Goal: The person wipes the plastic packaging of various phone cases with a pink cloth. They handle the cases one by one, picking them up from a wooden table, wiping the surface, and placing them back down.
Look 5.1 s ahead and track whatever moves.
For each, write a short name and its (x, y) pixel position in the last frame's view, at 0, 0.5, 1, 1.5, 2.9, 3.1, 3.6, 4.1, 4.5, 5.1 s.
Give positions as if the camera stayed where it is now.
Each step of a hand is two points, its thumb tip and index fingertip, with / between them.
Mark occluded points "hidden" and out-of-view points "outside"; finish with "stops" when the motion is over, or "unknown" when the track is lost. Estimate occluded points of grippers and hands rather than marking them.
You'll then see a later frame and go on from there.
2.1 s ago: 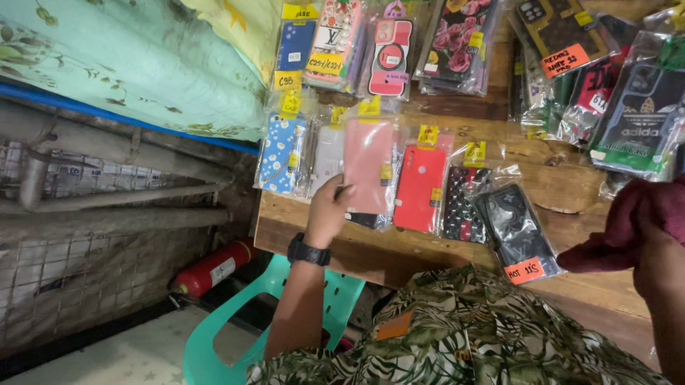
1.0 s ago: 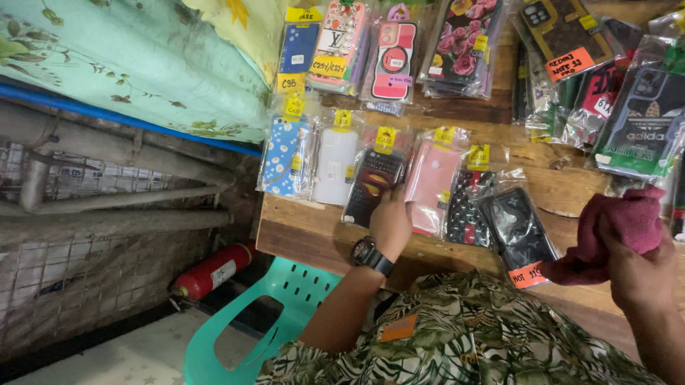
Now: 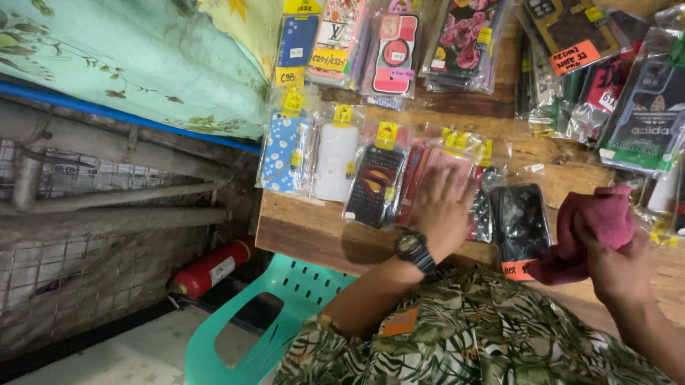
pink cloth: (589, 231) (597, 238) (587, 237) (584, 236) (614, 243) (651, 228) (556, 241) (561, 243) (563, 241) (550, 238)
plain light pink phone case: (447, 182) (435, 171) (430, 178) (431, 182) (431, 182) (431, 182) (431, 182) (431, 182) hidden hidden
black patterned phone case with red stripe: (482, 205) (482, 205) (482, 205) (482, 205) (481, 205) (484, 200) (480, 198) (470, 193) (430, 189) (432, 186)
black monogram phone case with orange label: (521, 227) (521, 227) (521, 227) (521, 227) (521, 227) (521, 227) (530, 218) (533, 220) (532, 216) (539, 214)
left hand: (462, 208)/(471, 181) (452, 196)/(462, 171) (444, 239)/(447, 194) (375, 218)/(388, 181) (471, 227)/(479, 188) (468, 208)/(471, 178) (508, 238)/(467, 194) (446, 204)/(440, 170) (412, 201)/(402, 169) (454, 220)/(431, 172)
right hand: (580, 223)/(591, 216) (587, 226)/(599, 211) (579, 225)/(591, 218) (575, 224)/(587, 214) (594, 235)/(623, 223) (626, 221)/(657, 211) (532, 258)/(578, 237) (541, 257)/(581, 239) (541, 255)/(581, 236) (529, 251)/(568, 228)

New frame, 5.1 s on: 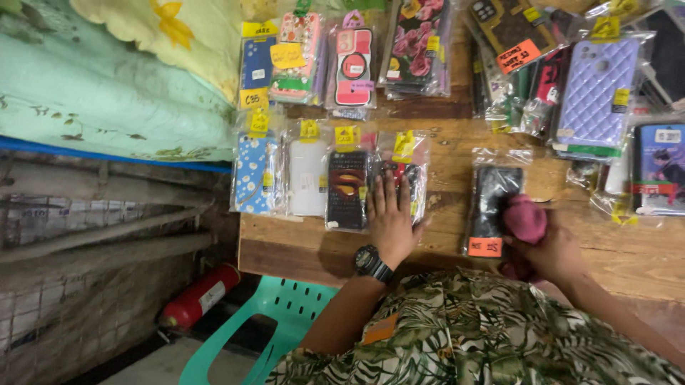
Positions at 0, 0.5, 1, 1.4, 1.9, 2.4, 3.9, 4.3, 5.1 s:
pink cloth: (524, 225) (595, 108) (634, 125) (519, 221) (491, 221) (559, 199) (589, 231) (609, 216) outside
black monogram phone case with orange label: (495, 209) (517, 199) stops
lavender quilted phone case: (597, 91) (611, 79) (645, 76) (544, 152) (545, 171) (538, 224) (536, 183) (537, 186) (486, 145)
left hand: (430, 219)/(401, 175) (438, 210)/(409, 170) (456, 203)/(436, 158) (526, 174)/(539, 141) (496, 253)/(527, 174) (511, 251)/(528, 184) (529, 216)/(582, 200) (530, 213)/(584, 191) (467, 175)/(487, 135)
right hand: (506, 240)/(540, 214) (569, 135)/(631, 111) (582, 147)/(657, 121) (486, 235)/(511, 195) (464, 272)/(474, 216) (516, 232)/(531, 206) (610, 241)/(630, 187) (631, 224)/(631, 177) (623, 183)/(679, 106)

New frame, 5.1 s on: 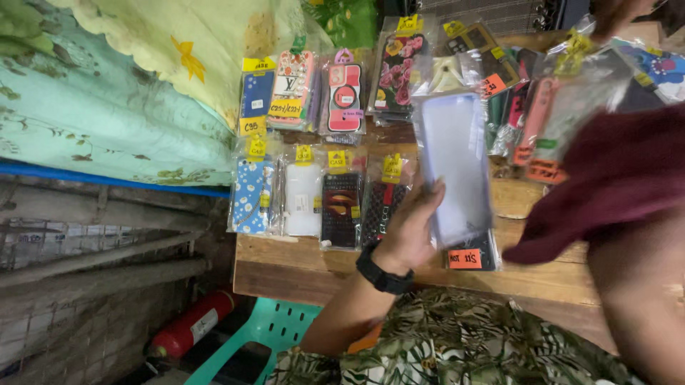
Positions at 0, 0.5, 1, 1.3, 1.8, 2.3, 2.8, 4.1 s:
pink cloth: (610, 176) (529, 170) (533, 204) (536, 210) (545, 211) (500, 260) (487, 241) (499, 168)
black monogram phone case with orange label: (472, 248) (472, 248) (472, 248) (472, 248) (472, 248) (463, 221) (422, 198) hidden
lavender quilted phone case: (455, 166) (477, 201) (335, 179) (311, 186) (346, 195) (385, 195) (447, 205) (453, 197)
white quilted phone case: hidden (568, 135) (568, 135) (568, 135) (568, 135) (568, 135) (568, 135) (491, 234)
left hand: (443, 193)/(460, 157) (499, 249)/(477, 187) (366, 201)/(313, 171) (344, 202)/(299, 182) (371, 213)/(342, 192) (406, 222)/(367, 193) (472, 235)/(438, 194) (480, 206)/(510, 194)
right hand: (564, 195)/(602, 132) (511, 185)/(501, 167) (557, 191)/(537, 194) (561, 198)/(538, 190) (560, 195)/(544, 204) (476, 246)/(486, 230) (482, 221)/(497, 218) (488, 201)/(488, 168)

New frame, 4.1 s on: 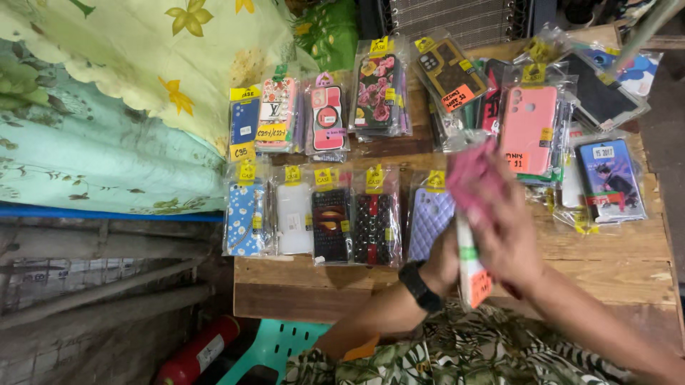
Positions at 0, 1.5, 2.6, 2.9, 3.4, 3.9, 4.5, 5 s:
pink cloth: (474, 176) (425, 184) (508, 178) (517, 178) (569, 101) (587, 110) (497, 177) (456, 165)
white quilted phone case: (471, 241) (446, 230) (458, 232) (459, 236) (442, 224) (438, 225) (429, 213) (429, 213)
mint green quilted phone case: hidden (547, 113) (547, 113) (547, 113) (544, 111) (577, 95) (485, 238) (473, 246)
left hand: (462, 213)/(492, 199) (436, 225)/(448, 195) (461, 224)/(449, 178) (462, 230)/(446, 183) (430, 225)/(418, 192) (447, 226)/(438, 190) (476, 210)/(491, 173) (458, 225)/(467, 170)
right hand: (467, 208)/(464, 177) (443, 208)/(438, 182) (492, 190)/(492, 166) (490, 180)/(501, 162) (541, 130)/(598, 104) (550, 136)/(603, 106) (507, 204)/(483, 150) (462, 183)/(458, 152)

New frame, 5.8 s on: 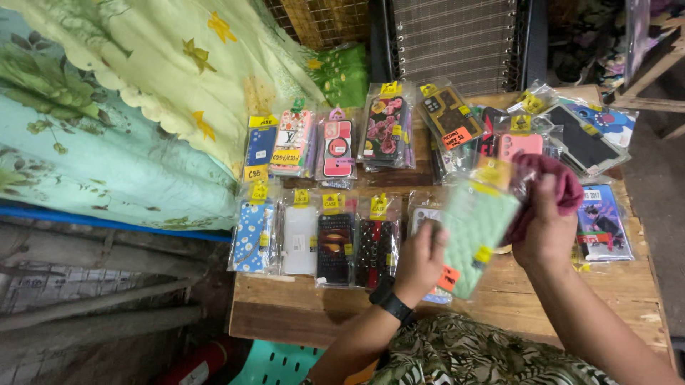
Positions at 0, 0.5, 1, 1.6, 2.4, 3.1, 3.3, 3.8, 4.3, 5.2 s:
pink cloth: (548, 187) (459, 248) (579, 163) (600, 164) (453, 224) (476, 177) (475, 201) (518, 210) (504, 274) (470, 273)
mint green quilted phone case: (471, 235) (423, 204) (434, 254) (419, 241) stops
black phone case with pink flowers: hidden hidden (548, 171) (598, 173) (457, 210) (482, 249) (467, 242) (465, 197) (438, 246) (421, 247)
left hand: (441, 229)/(441, 227) (403, 210)/(408, 206) (422, 262)/(401, 230) (423, 250)/(413, 220) (457, 230)/(459, 187) (490, 256)/(472, 192) (470, 236)/(450, 175) (447, 205)/(420, 163) (439, 251)/(424, 223) (417, 249)/(402, 224)
right hand: (544, 173)/(535, 162) (430, 260)/(432, 235) (547, 184)/(584, 179) (565, 187)/(602, 174) (444, 258)/(446, 213) (492, 191)/(472, 167) (477, 222)/(462, 204) (480, 230)/(483, 196) (483, 267)/(491, 274) (468, 285)/(457, 243)

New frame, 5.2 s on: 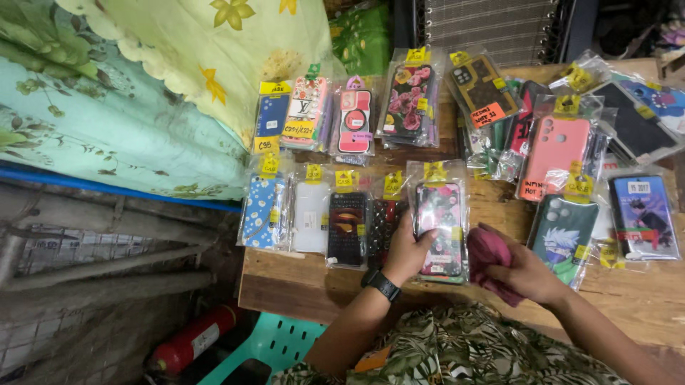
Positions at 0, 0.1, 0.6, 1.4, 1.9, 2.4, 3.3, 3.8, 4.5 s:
pink cloth: (490, 257) (499, 251) (559, 237) (593, 245) (590, 248) (561, 247) (545, 190) (550, 215) (589, 213)
black phone case with pink flowers: (440, 228) (439, 220) (403, 127) (413, 94) stops
dark green anime phone case: (563, 237) (563, 237) (563, 237) (564, 238) (551, 238) (506, 232) (519, 231) (497, 216) (442, 213)
left hand: (436, 230)/(421, 203) (431, 225)/(418, 198) (397, 134)/(379, 114) (413, 95)/(381, 77) (505, 198)/(491, 162) (488, 199)/(496, 191) (526, 244)/(531, 181) (481, 192)/(488, 186) (440, 207)/(422, 189)
right hand: (488, 270)/(479, 225) (497, 269)/(490, 223) (545, 260)/(562, 211) (543, 258)/(622, 224) (543, 255)/(586, 230) (543, 245)/(555, 225) (544, 205)/(554, 176) (556, 212)/(524, 188) (590, 206)/(575, 193)

